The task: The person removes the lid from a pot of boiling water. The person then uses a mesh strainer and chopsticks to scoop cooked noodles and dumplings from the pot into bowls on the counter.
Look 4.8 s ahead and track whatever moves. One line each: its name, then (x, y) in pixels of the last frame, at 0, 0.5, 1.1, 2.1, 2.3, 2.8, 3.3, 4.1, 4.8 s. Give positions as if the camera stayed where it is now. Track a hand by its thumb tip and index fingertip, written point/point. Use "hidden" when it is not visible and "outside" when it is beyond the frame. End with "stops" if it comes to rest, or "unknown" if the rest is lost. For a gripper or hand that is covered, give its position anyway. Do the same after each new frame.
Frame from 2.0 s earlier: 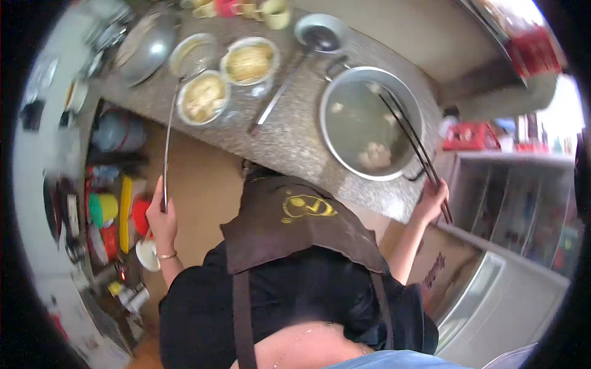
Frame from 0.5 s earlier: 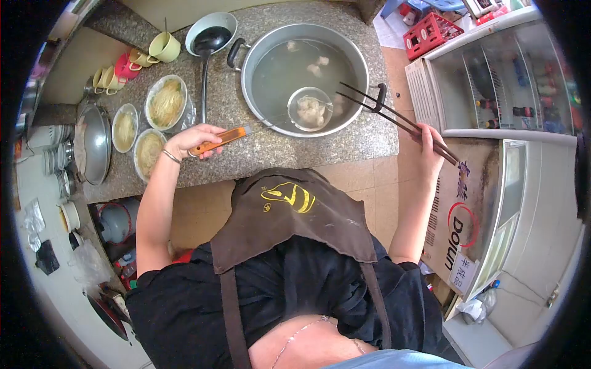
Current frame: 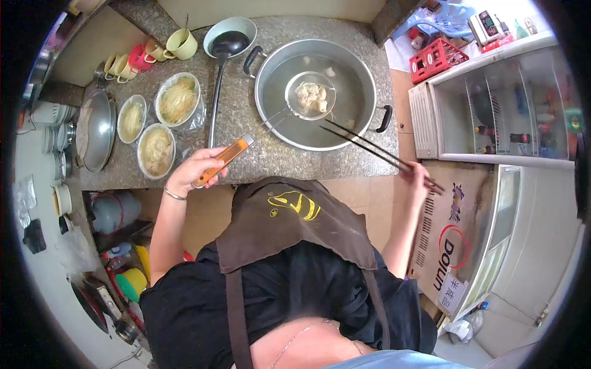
mesh strainer with orange handle: (275, 122) (263, 134) (266, 135) (140, 143) (145, 142) (265, 95) (280, 129) (308, 110) (308, 91)
long dark chopstick: (380, 158) (367, 105) (367, 133) (340, 104) (356, 110) (347, 98) (368, 137) (405, 122) (396, 123)
long dark chopstick: (384, 152) (374, 101) (370, 127) (344, 97) (360, 104) (350, 95) (369, 129) (408, 113) (401, 115)
scoop of dumplings: (311, 97) (301, 99) (307, 96) (175, 94) (182, 96) stops
left hand: (222, 162)/(234, 151) (226, 177)/(236, 165) (238, 173)/(248, 161) (155, 204)/(146, 185) (159, 201)/(148, 182) (235, 147)/(236, 127) (252, 133)/(256, 136) (270, 126)/(278, 128) (295, 107)/(300, 109)
right hand: (419, 164)/(412, 163) (411, 153)/(404, 147) (414, 152)/(407, 146) (406, 120)/(396, 115) (411, 126)/(402, 123) (359, 104)/(358, 98) (387, 129)/(382, 129) (440, 136)/(434, 130) (430, 138)/(424, 133)

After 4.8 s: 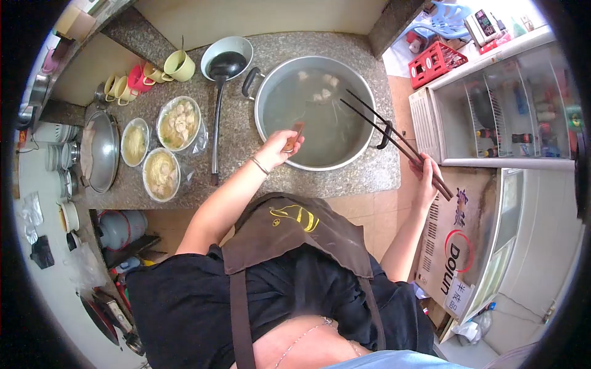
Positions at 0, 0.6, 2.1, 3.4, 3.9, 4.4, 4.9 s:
mesh strainer with orange handle: (307, 115) (294, 110) (320, 127) (253, 172) (254, 175) (239, 177) (110, 193)
long dark chopstick: (395, 146) (361, 125) (403, 152) (386, 143) (384, 143) (374, 135) (347, 124)
long dark chopstick: (400, 137) (364, 119) (408, 147) (388, 134) (387, 136) (379, 128) (351, 117)
scoop of dumplings: (323, 89) (316, 87) (344, 109) (271, 123) (271, 129) (252, 135) (87, 164)
left hand: (295, 133)/(299, 133) (282, 138)/(285, 133) (294, 152)/(300, 144) (235, 223)/(244, 202) (238, 223)/(245, 201) (225, 226)/(233, 203) (135, 237)/(127, 219)
right hand: (429, 160)/(423, 154) (376, 124)/(373, 122) (425, 167)/(420, 161) (415, 156)/(412, 148) (417, 162)/(413, 154) (411, 155)/(407, 148) (391, 139)/(385, 132)

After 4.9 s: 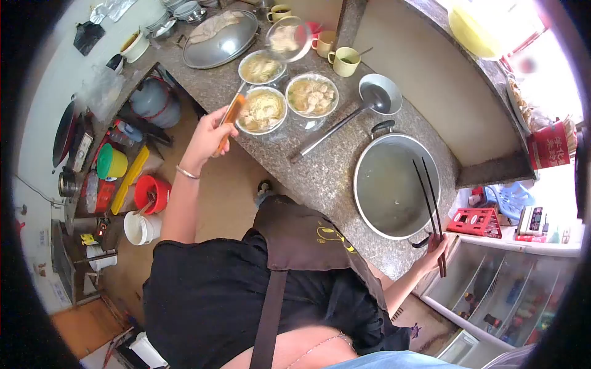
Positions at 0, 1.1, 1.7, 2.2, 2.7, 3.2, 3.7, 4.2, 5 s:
mesh strainer with orange handle: (257, 76) hidden hidden (378, 195) (389, 158) (395, 190) (390, 182) (389, 170) (394, 183)
long dark chopstick: (430, 212) (423, 224) (404, 230) (420, 266) (429, 242) (429, 276) (436, 273) (430, 283) (429, 278)
long dark chopstick: (436, 210) (431, 221) (420, 233) (440, 267) (447, 242) (444, 275) (452, 272) (445, 283) (445, 279)
left hand: (232, 126)/(238, 107) (227, 124)/(231, 101) (364, 176)/(367, 174) (355, 168)/(355, 172) (359, 164)/(368, 153) (381, 189)/(385, 188) (365, 155)/(365, 159) (373, 167)/(377, 162) (366, 160)/(367, 162)
right hand: (447, 241)/(445, 235) (433, 235)/(433, 232) (403, 229)/(403, 227) (427, 279)/(425, 274) (433, 255)/(433, 251) (429, 298)/(429, 293) (436, 298)/(437, 292) (429, 304)/(430, 299) (428, 302)/(429, 296)

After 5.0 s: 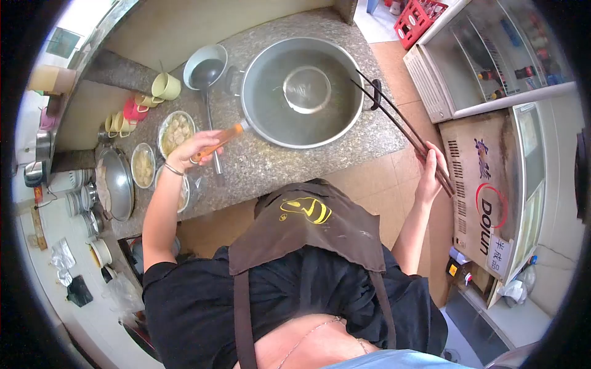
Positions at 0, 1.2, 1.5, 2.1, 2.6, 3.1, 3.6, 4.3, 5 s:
mesh strainer with orange handle: (265, 113) (140, 194) (123, 230) (131, 210) (183, 169) (176, 146) (170, 139) (163, 146) (163, 152)
long dark chopstick: (403, 132) (223, 97) (143, 185) (239, 154) (205, 184) stops
long dark chopstick: (407, 125) (228, 83) (146, 175) (242, 148) (229, 157) stops
left hand: (219, 141)/(229, 134) (160, 250)/(156, 234) (152, 262)/(139, 254) (159, 249)/(158, 237) (214, 229)/(213, 213) (198, 222)/(204, 214) (186, 164)/(186, 159) (184, 172)/(179, 168) (189, 173)/(171, 170)
right hand: (433, 152)/(429, 144) (275, 98)/(269, 91) (123, 185)/(123, 179) (273, 176)/(266, 176) (205, 197)/(204, 184) (215, 151)/(206, 138) (195, 134)/(196, 127) (180, 146)/(186, 142) (181, 156)/(185, 149)

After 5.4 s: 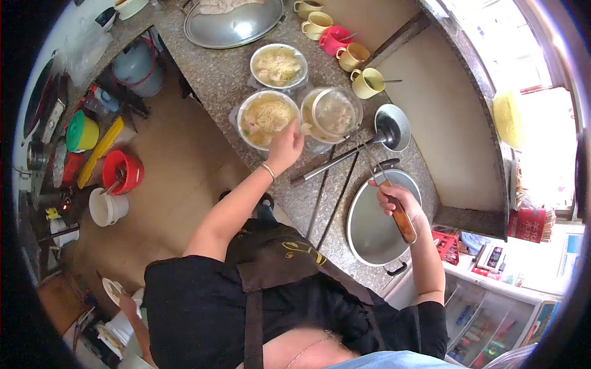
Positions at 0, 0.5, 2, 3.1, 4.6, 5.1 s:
mesh strainer with orange handle: (368, 155) (362, 169) (252, 215) (343, 162) (261, 60) (289, 38)
long dark chopstick: (320, 192) (320, 192) (337, 224) (346, 163) (350, 177) (335, 177)
single pale dumpling: (306, 128) hidden (309, 149) (325, 150) (276, 33) hidden
left hand: (303, 139)/(300, 121) (296, 168)/(291, 160) (200, 249)/(205, 247) (377, 75)/(354, 110) (249, 138)/(245, 105) (231, 138)/(248, 103)
right hand: (385, 187)/(373, 185) (377, 226)/(374, 215) (332, 260)/(336, 253) (384, 192)/(382, 187) (349, 232)/(353, 226) (304, 212)/(312, 208)

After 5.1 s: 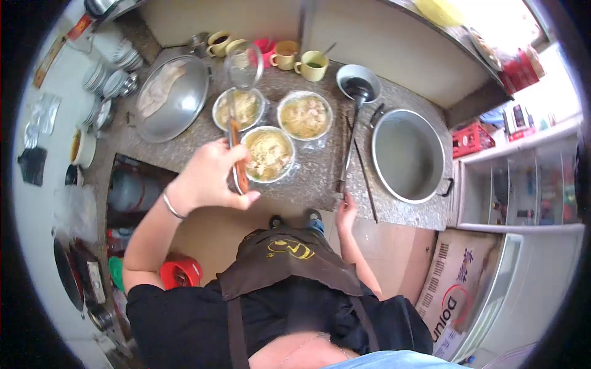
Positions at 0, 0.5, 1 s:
mesh strainer with orange handle: (235, 106) (364, 113) (333, 147)
long dark chopstick: (345, 157) (333, 136) (333, 136)
left hand: (253, 196)/(245, 165) (344, 175)/(346, 163) (325, 219)/(320, 203)
right hand: (343, 201)/(347, 192) (350, 210)/(357, 195) (330, 238)/(325, 232)

